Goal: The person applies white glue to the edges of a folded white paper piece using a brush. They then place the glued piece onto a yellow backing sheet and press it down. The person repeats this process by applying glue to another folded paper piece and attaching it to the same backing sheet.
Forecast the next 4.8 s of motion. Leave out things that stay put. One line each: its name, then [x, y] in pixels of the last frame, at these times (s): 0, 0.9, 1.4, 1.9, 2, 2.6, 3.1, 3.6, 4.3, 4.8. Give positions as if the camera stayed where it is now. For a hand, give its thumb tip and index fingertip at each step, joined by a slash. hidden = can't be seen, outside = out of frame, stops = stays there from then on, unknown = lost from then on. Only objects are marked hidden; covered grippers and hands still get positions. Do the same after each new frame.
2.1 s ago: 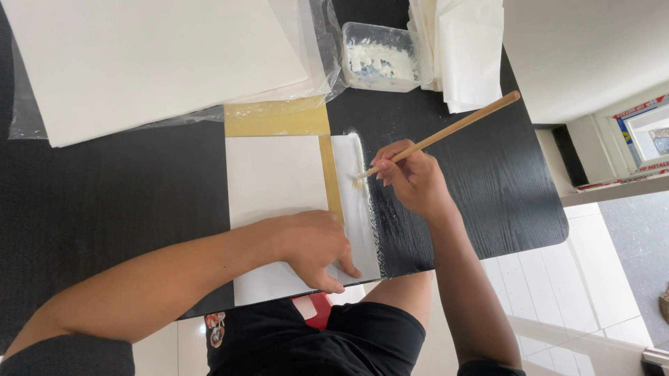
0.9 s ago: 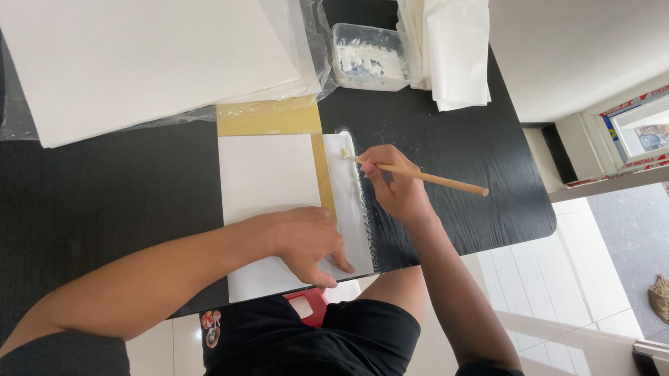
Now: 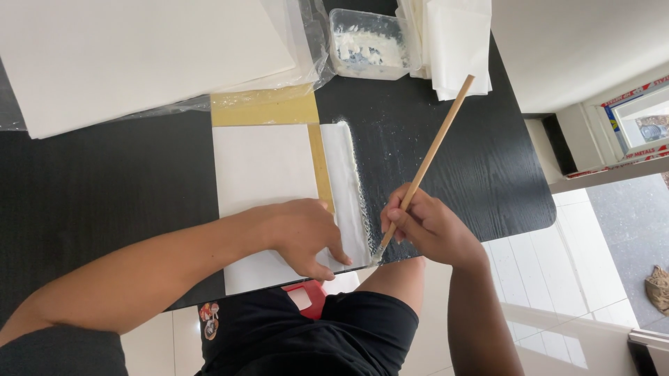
wooden-handled glue brush: [424, 168] [416, 101] [407, 95] [416, 124] [422, 125] [418, 166] [432, 177] [422, 155] [420, 119] [409, 102]
right hand: [387, 212]/[385, 217] [367, 134]/[367, 136] [359, 111]/[358, 114] [363, 129]/[362, 131] [368, 134]/[366, 138] [373, 210]/[373, 211] [394, 221]/[391, 226] [377, 192]/[375, 193] [365, 139]/[365, 143] [361, 106]/[359, 108]

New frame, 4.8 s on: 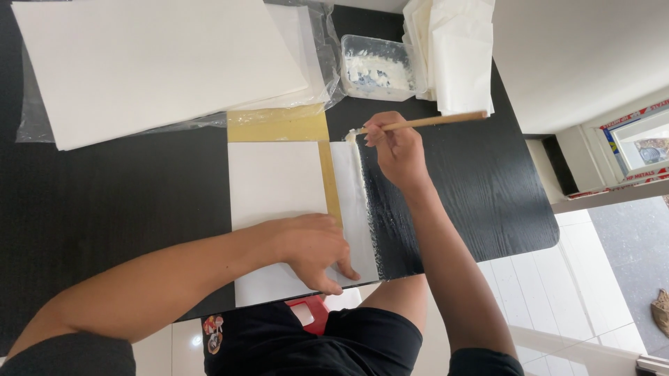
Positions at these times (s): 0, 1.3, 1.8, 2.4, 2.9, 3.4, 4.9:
wooden-handled glue brush: [417, 123] [420, 193] [422, 184] [430, 132] [419, 114] [432, 157] [422, 178]
right hand: [371, 126]/[369, 128] [387, 235]/[386, 237] [389, 224]/[384, 226] [381, 165]/[378, 166] [369, 128]/[366, 132] [380, 157]/[376, 158] [384, 219]/[382, 217]

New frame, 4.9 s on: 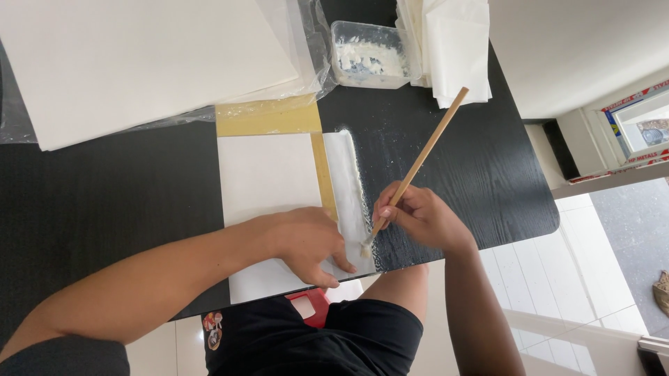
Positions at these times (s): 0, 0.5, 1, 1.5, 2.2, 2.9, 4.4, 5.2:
wooden-handled glue brush: [416, 168] [422, 134] [412, 97] [424, 94] [448, 86] [377, 84] [440, 71] [448, 72]
left hand: [337, 282]/[348, 271] [336, 283]/[350, 271] [337, 282]/[350, 271] [335, 284]/[350, 272] [347, 266]/[357, 257] [342, 167]/[324, 138] [325, 143]/[319, 143] [332, 139]/[330, 130]
right hand: [379, 212]/[376, 210] [372, 177]/[370, 173] [359, 137]/[357, 136] [367, 109]/[366, 110] [411, 71]/[411, 68] [383, 93]/[397, 59] [428, 63]/[424, 68] [431, 62]/[425, 65]

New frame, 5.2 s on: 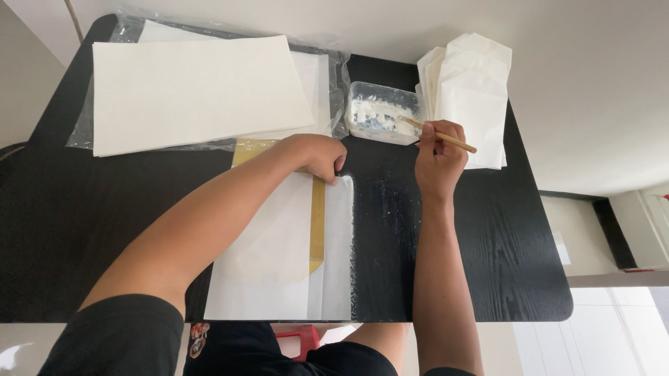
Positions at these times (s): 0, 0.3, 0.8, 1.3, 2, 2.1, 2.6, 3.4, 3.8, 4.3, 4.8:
wooden-handled glue brush: [439, 135] [436, 133] [445, 135] [432, 154] stops
left hand: [334, 180]/[334, 172] [334, 183]/[335, 178] [334, 180]/[336, 180] [332, 179]/[334, 179] [329, 179]/[328, 180] [328, 181]/[328, 180] [329, 176]/[329, 177] [326, 172]/[331, 170] [268, 215]/[261, 177] [272, 249]/[275, 202] [290, 262]/[295, 197]
right hand: [429, 124]/[424, 126] [427, 124]/[422, 127] [434, 123]/[434, 124] [414, 132]/[429, 131] [370, 173]/[369, 186] [358, 164]/[356, 176] [346, 160]/[349, 168] [352, 154]/[342, 167] [353, 160]/[341, 173] [359, 199]/[338, 198] [314, 249]/[333, 202]

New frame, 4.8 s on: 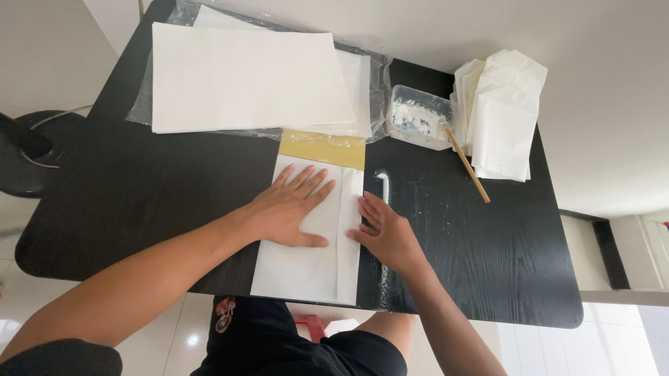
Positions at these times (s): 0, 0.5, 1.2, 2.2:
left hand: [329, 246]/[334, 187] [332, 256]/[352, 188] [336, 330]/[354, 274] [282, 288]/[294, 249]
right hand: [350, 236]/[368, 195] [340, 254]/[355, 212] [356, 243]/[352, 217] [319, 299]/[332, 255]

